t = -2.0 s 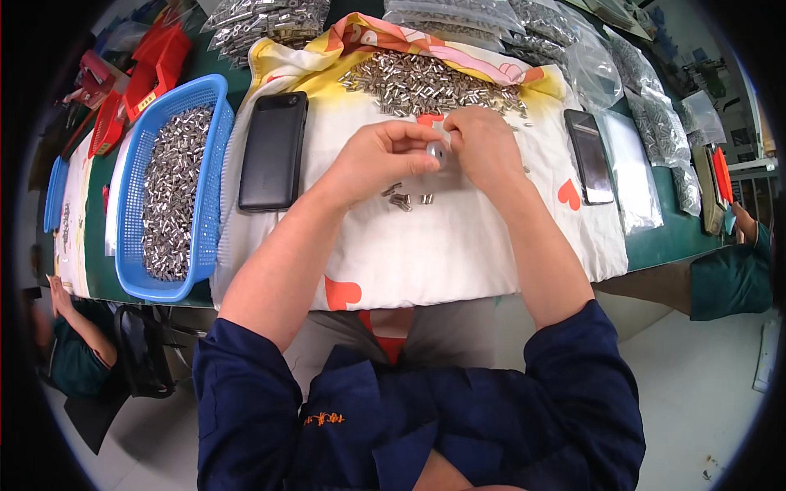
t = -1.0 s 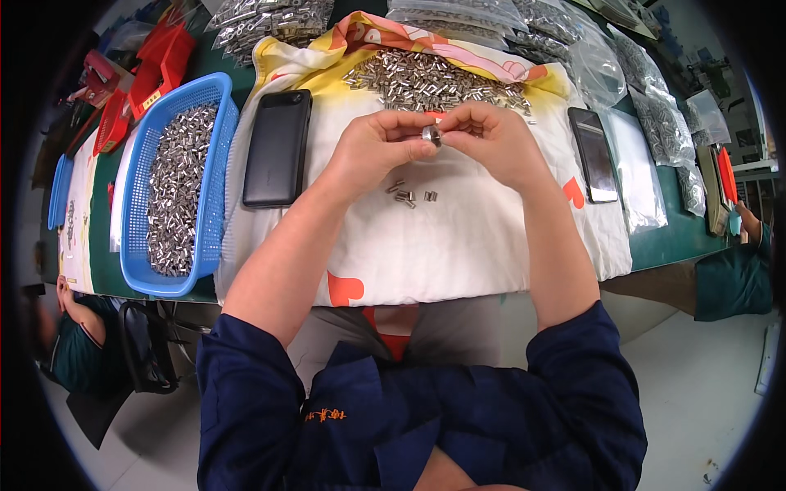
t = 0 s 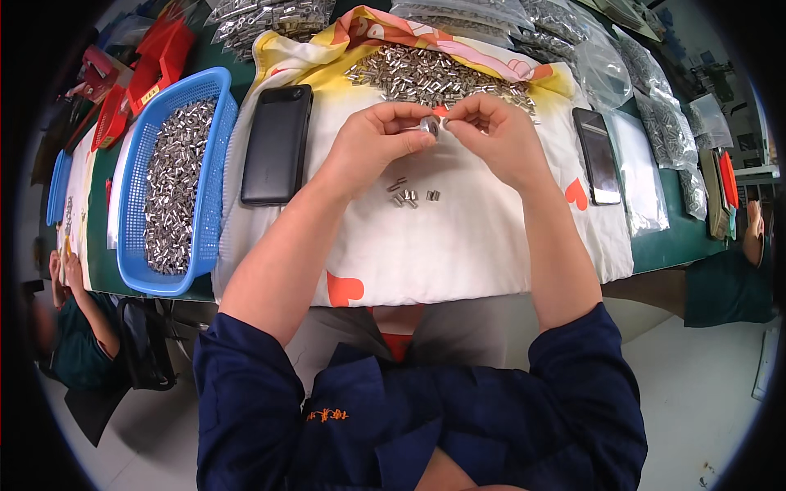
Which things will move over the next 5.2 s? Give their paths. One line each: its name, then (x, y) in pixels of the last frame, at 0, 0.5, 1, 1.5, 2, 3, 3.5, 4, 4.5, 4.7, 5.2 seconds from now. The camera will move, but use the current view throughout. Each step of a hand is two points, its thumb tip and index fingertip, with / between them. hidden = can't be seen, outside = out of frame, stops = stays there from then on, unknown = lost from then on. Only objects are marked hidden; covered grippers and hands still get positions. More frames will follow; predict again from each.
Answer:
round metal ring gauge: (430, 126) (430, 129) (437, 145) (436, 137) (429, 127) (428, 136) (441, 158) (441, 159) (442, 160) (430, 134) (426, 132)
small metal tube: hidden hidden hidden hidden hidden hidden hidden hidden hidden (448, 114) (434, 133)
left hand: (429, 138)/(429, 116) (429, 140)/(432, 117) (435, 157)/(439, 134) (433, 149)/(438, 129) (428, 137)/(430, 116) (427, 146)/(427, 124) (437, 162)/(443, 140) unknown
right hand: (453, 128)/(450, 122) (451, 136)/(448, 127) (450, 117)/(448, 107) (460, 119)/(461, 113) (445, 133)/(443, 126) (445, 141)/(444, 137) (452, 119)/(447, 110) (454, 112)/(451, 106) (443, 126)/(443, 119) (457, 121)/(457, 119) (446, 138)/(447, 131)

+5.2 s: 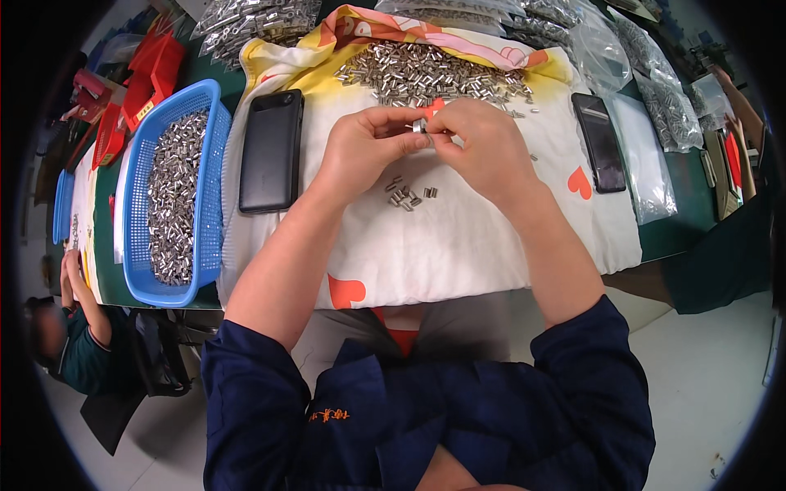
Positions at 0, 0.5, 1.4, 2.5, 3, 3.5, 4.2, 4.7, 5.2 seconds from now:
round metal ring gauge: (420, 128) (422, 131) (423, 128) (439, 162) (435, 147) (415, 124) (427, 140) (422, 132) (419, 127)
small metal tube: hidden hidden hidden hidden (434, 98) (423, 127) hidden hidden hidden
small metal tube: hidden hidden hidden hidden hidden hidden hidden (443, 112) (427, 129)
left hand: (421, 138)/(421, 115) (421, 141)/(423, 118) (421, 138)/(422, 116) (431, 174)/(440, 152) (430, 157)/(436, 137) (413, 133)/(414, 110) (421, 148)/(423, 127) (419, 141)/(422, 120) (415, 135)/(417, 113)
right hand: (440, 133)/(440, 126) (445, 133)/(443, 125) (448, 115)/(443, 113) (444, 112)/(442, 103) (445, 100)/(445, 95) (436, 129)/(433, 123) (451, 116)/(445, 108) (456, 116)/(452, 112) (440, 132)/(435, 125)

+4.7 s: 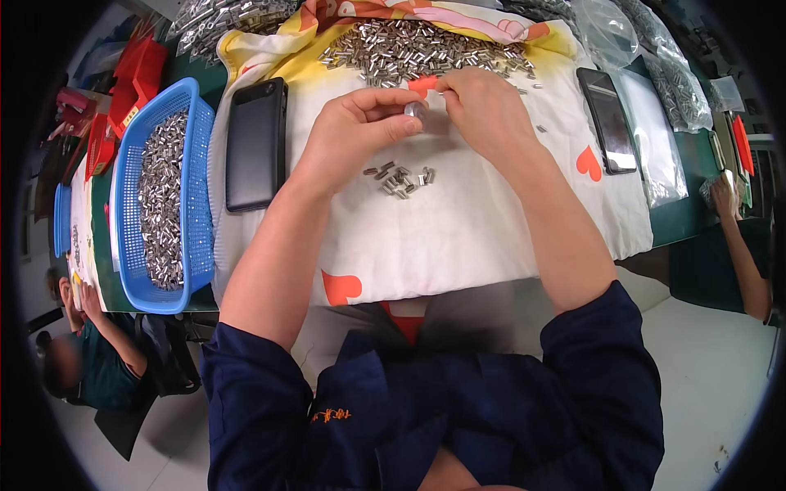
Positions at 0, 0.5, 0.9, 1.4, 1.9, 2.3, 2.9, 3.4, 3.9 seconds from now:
round metal ring gauge: (415, 113) (412, 108) (410, 111) (424, 124) (412, 108) (411, 114) (434, 139) (432, 141) (407, 99)
small metal tube: (438, 91) (420, 110) (417, 112) hidden hidden hidden hidden hidden hidden
small metal tube: hidden hidden hidden (434, 82) (420, 106) (419, 117) hidden hidden hidden
left hand: (413, 124)/(415, 100) (408, 117)/(409, 94) (412, 122)/(412, 100) (422, 133)/(424, 113) (410, 117)/(411, 95) (414, 127)/(413, 104) (433, 149)/(436, 130) (431, 152)/(437, 132) (403, 107)/(406, 81)
right hand: (452, 94)/(449, 91) (434, 113)/(429, 105) (429, 114)/(428, 103) (447, 86)/(441, 79) (434, 113)/(428, 106) (433, 122)/(430, 110) (434, 82)/(434, 72) (433, 84)/(431, 87) (429, 97)/(423, 92)

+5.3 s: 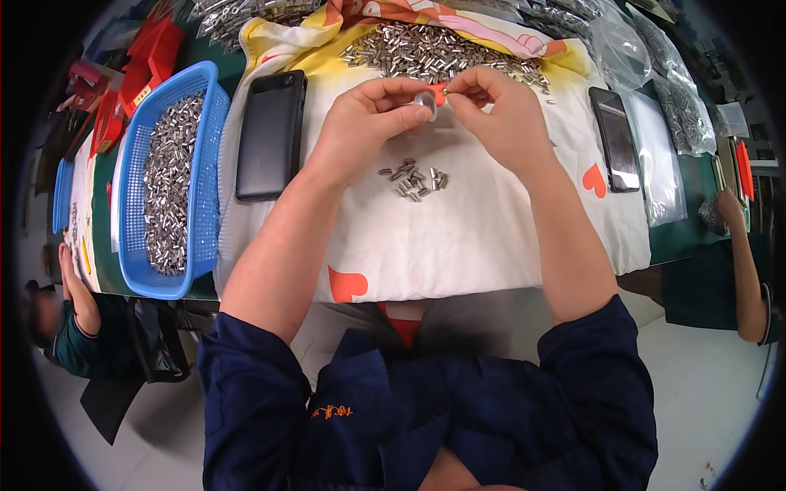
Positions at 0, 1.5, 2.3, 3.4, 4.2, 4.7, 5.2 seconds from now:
round metal ring gauge: (425, 104) (424, 104) (439, 120) (427, 110) (430, 113) (426, 106) (425, 105)
small metal tube: hidden hidden hidden hidden (461, 83) (440, 100) (432, 106)
left hand: (424, 109)/(427, 89) (422, 108)/(425, 88) (435, 132)/(439, 111) (427, 115)/(429, 95) (431, 120)/(432, 101) (423, 110)/(425, 88) (427, 114)/(427, 94)
right hand: (453, 101)/(453, 96) (449, 102)/(442, 97) (469, 85)/(466, 75) (447, 112)/(445, 108) (473, 85)/(474, 85) (451, 105)/(445, 99) (450, 109)/(446, 103)

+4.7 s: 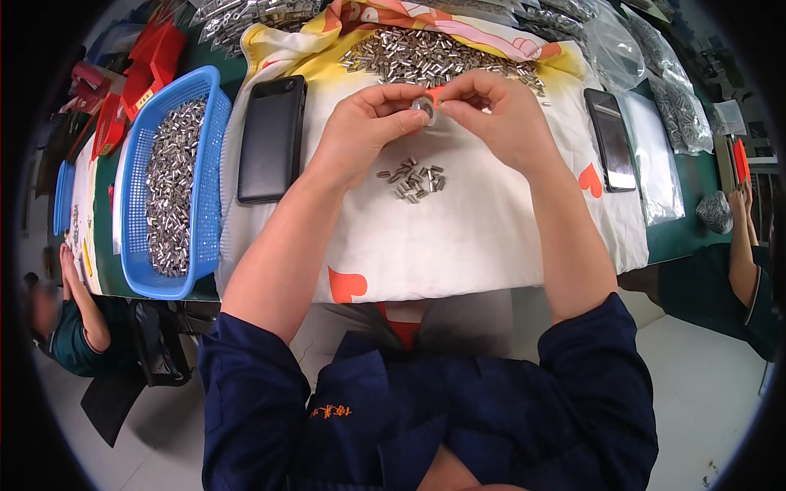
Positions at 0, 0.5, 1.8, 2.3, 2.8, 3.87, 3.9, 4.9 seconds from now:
small metal tube: hidden hidden hidden hidden hidden (440, 92) (437, 98) (429, 113)

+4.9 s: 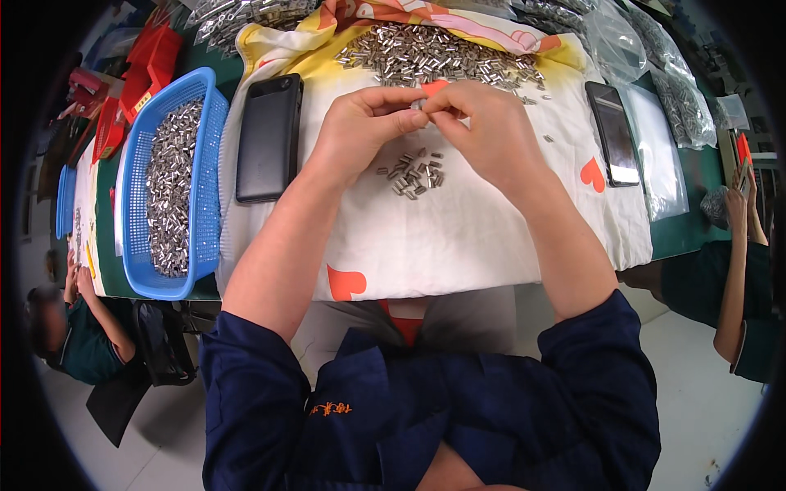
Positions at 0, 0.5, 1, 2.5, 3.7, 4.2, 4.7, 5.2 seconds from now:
round metal ring gauge: (419, 108) (430, 120) (424, 113) (420, 104) (431, 116) (424, 110) (420, 106) (442, 141)
small metal tube: hidden hidden hidden hidden hidden (459, 82) (426, 105) hidden
left hand: (420, 115)/(422, 97) (422, 124)/(427, 104) (422, 118)/(425, 102) (420, 109)/(423, 92) (429, 123)/(430, 107) (423, 112)/(426, 99) (421, 111)/(421, 94) (439, 145)/(444, 129)
right hand: (441, 111)/(438, 105) (490, 71)/(489, 68) (465, 81)/(466, 80) (459, 91)/(459, 86) (480, 79)/(479, 75) (472, 89)/(469, 88) (437, 110)/(438, 103) (463, 83)/(462, 76)

